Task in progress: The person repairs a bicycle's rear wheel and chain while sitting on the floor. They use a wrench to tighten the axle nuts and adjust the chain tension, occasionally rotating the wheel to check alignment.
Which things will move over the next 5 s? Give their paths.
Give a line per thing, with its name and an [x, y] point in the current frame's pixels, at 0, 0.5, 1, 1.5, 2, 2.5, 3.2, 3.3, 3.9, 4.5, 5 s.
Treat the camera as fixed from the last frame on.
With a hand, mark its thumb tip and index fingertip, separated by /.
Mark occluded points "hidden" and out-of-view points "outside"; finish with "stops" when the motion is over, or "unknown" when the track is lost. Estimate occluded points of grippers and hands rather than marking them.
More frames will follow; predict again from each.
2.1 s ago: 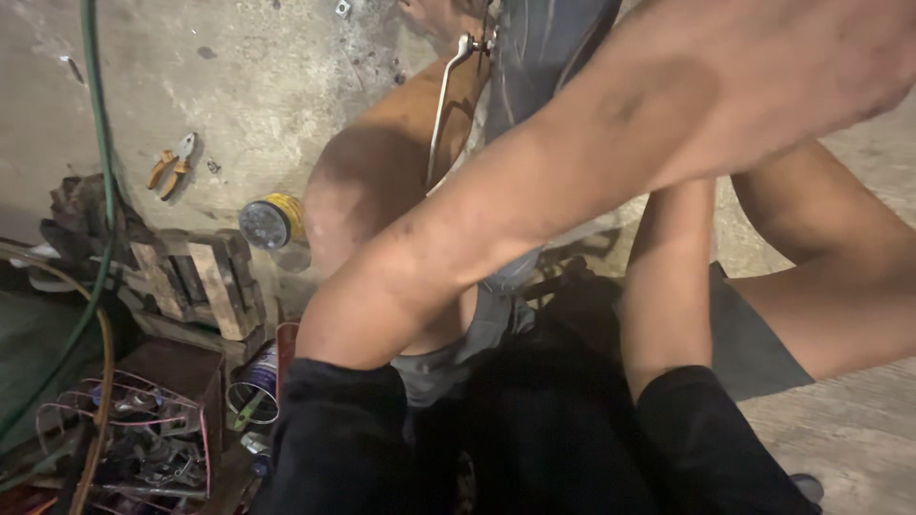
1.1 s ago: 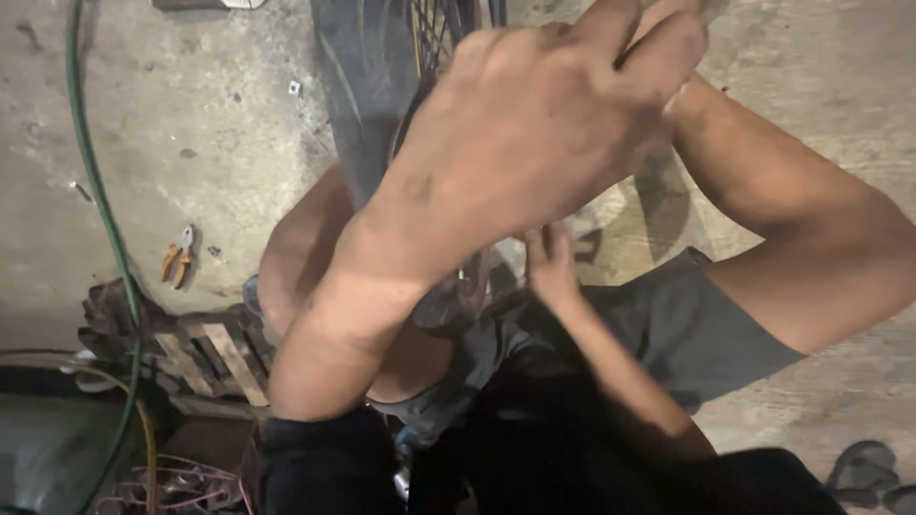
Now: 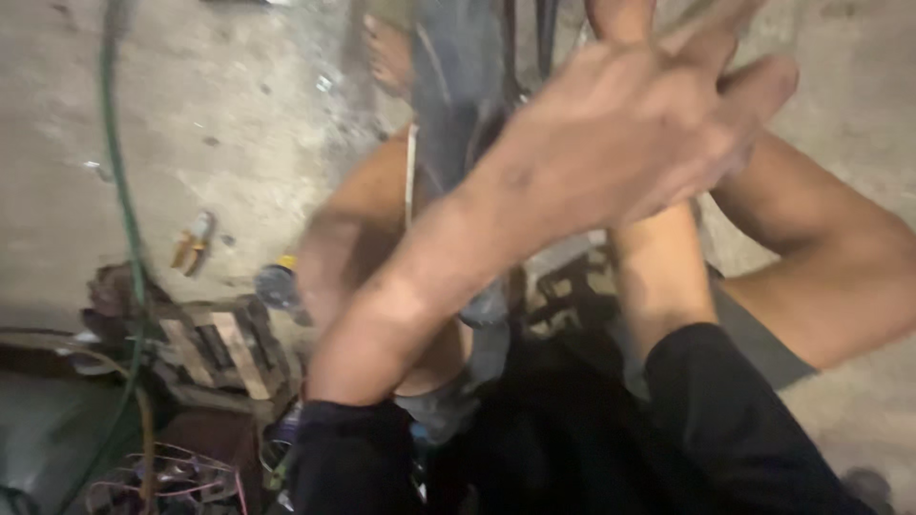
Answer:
left hand: [722, 98]/[736, 73] [738, 76]/outside [727, 102]/[768, 18] [744, 98]/[749, 55] [760, 97]/[765, 51] [731, 118]/[754, 48] [732, 106]/[757, 52] [740, 108]/[752, 64] [742, 101]/[748, 45] [730, 116]/[764, 59] [694, 128]/[744, 61]
right hand: [608, 8]/[613, 6] [562, 90]/[545, 116] [583, 183]/[599, 155] [678, 38]/outside [584, 198]/[570, 191] [564, 192]/[566, 160] [550, 226]/[565, 191] [560, 231]/[576, 205] [569, 82]/[580, 56] outside/[563, 1] [548, 125]/[530, 138]

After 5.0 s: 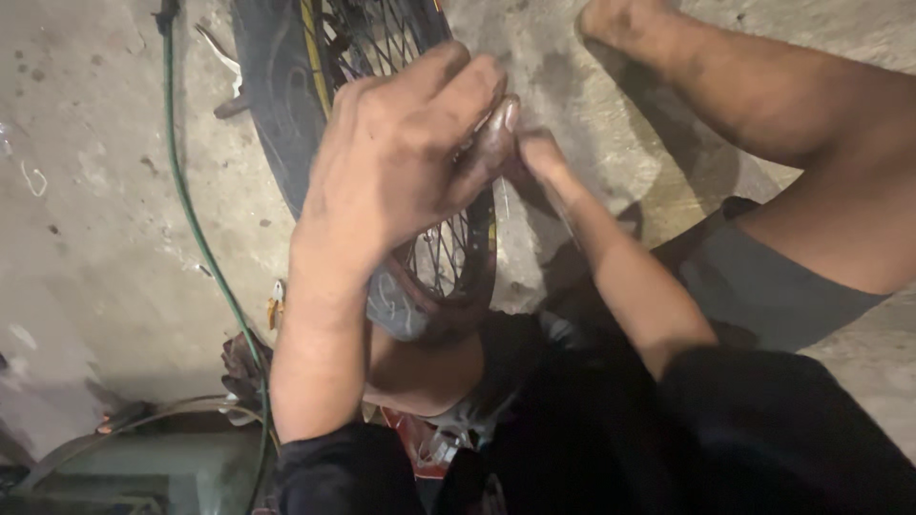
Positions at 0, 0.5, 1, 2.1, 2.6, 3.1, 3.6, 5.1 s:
left hand: [505, 132]/[489, 73] [515, 128]/[502, 81] [536, 128]/[515, 87] [543, 134]/[512, 114] [555, 128]/[512, 119] [534, 132]/[509, 109] [525, 133]/[497, 103] [534, 115]/[516, 105]
right hand: [507, 122]/[496, 139] [498, 194]/[494, 174] [491, 17]/[491, 17] outside/[537, 10] [533, 233]/[525, 222] [530, 191]/[533, 173] [508, 176]/[499, 146] [489, 167]/[481, 137]

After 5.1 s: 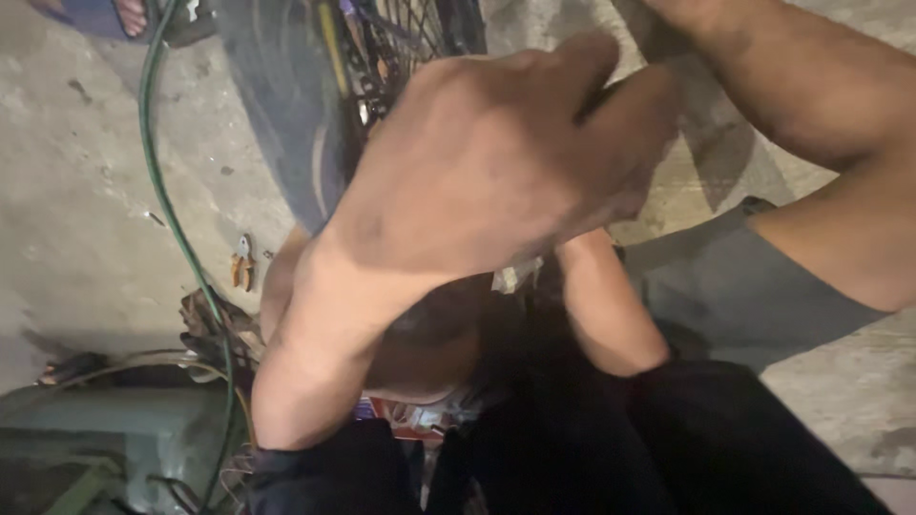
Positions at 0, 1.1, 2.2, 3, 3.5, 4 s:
left hand: [632, 121]/[614, 107] [666, 155]/[673, 103] [634, 120]/[632, 64] [655, 146]/[659, 91] [651, 147]/[641, 117] [647, 181]/[623, 145]

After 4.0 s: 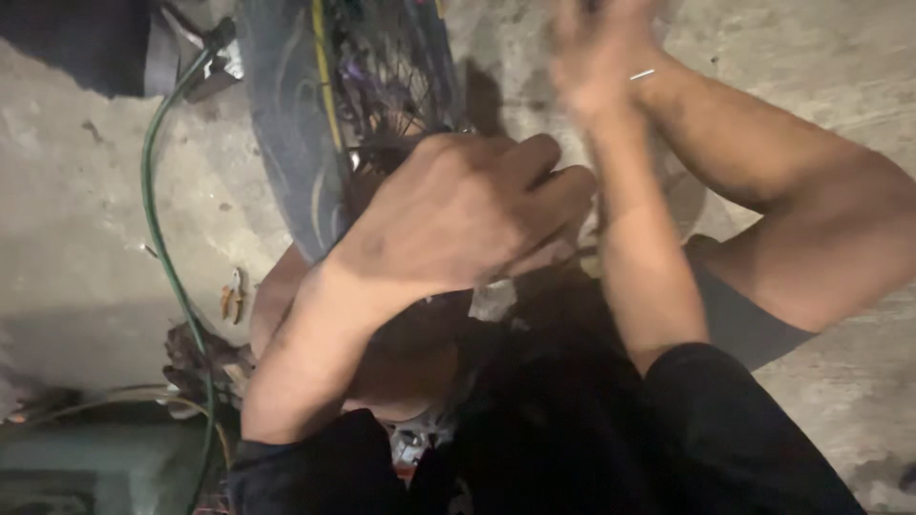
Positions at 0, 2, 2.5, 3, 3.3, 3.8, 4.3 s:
left hand: [569, 219]/[548, 192] [559, 247]/[523, 210] [548, 222]/[524, 197] [566, 230]/[531, 206] [576, 229]/[537, 209] [567, 242]/[526, 213] [566, 239]/[520, 221]

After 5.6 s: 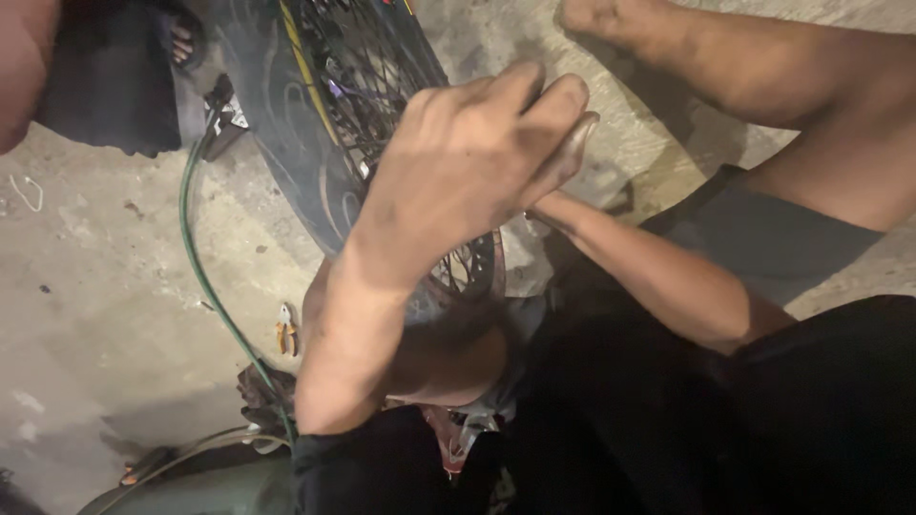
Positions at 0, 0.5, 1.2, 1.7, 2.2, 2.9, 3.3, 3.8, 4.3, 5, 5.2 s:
silver combination wrench: hidden hidden [705, 117] [637, 156] hidden hidden hidden [448, 165] [449, 158] [587, 215] [614, 237]
silver offset ring wrench: hidden hidden hidden [392, 200] [392, 200] [392, 200] [392, 200] [392, 200] [392, 200] [379, 174] [375, 167]
black bicycle kickstand: hidden hidden [529, 147] [506, 136] [540, 98] [524, 95] [520, 150] [550, 159] [555, 129] stops
bicycle rear wheel: [358, 136] [358, 136] [358, 136] [358, 136] [358, 136] [358, 136] [358, 136] [358, 136] [435, 127] [407, 156] [407, 156]
left hand: [580, 144]/[556, 97] [610, 126]/[589, 78] [641, 256]/[621, 223] [575, 220]/[541, 194] [626, 184]/[569, 146] [523, 144]/[454, 127] [572, 135]/[545, 106] [589, 172]/[569, 142] [386, 79]/[367, 63] [396, 181]/[362, 179] [397, 196]/[375, 186]
right hand: [465, 165]/[463, 151] [464, 160]/[460, 131] [692, 79]/[675, 106] [607, 128]/[613, 153] [583, 158]/[574, 152] [503, 133]/[501, 120] [477, 176]/[471, 158] [460, 212]/[462, 180] [461, 200]/[461, 193] [561, 220]/[565, 220] [587, 234]/[580, 233]

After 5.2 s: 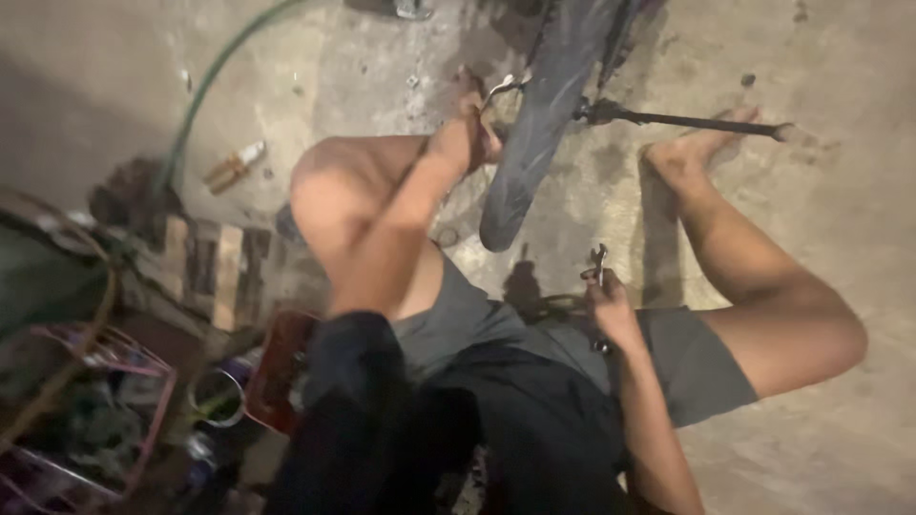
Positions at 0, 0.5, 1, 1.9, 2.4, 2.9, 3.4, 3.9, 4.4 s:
silver combination wrench: [600, 286] [592, 285] [621, 243] [681, 157] [660, 134] [639, 110] [641, 115] [678, 42] [669, 23]
silver offset ring wrench: [490, 97] [434, 147] [464, 118] [458, 132] stops
long silver ring wrench: hidden [472, 155] [472, 155] [462, 157] [460, 163] [458, 170] [483, 155] [470, 166] [470, 166]
bicycle rear wheel: [555, 100] [555, 100] [555, 100] [555, 100] [555, 100] [555, 100] [555, 100] [579, 95] [587, 125]
left hand: [484, 128]/[472, 111] [474, 107]/[457, 80] [482, 115]/[477, 109] [546, 94]/[547, 112] [529, 92]/[532, 104] [526, 91]/[516, 116] [496, 150]/[505, 149] [534, 211]/[539, 203] [513, 221]/[474, 208]
right hand: [585, 268]/[577, 267] [574, 257]/[567, 258] [591, 260]/[589, 261] [673, 170]/[660, 166] [632, 147]/[638, 139] [620, 118]/[623, 120] [612, 130]/[617, 104] [651, 15]/[651, 33] [638, 5]/[628, 16]

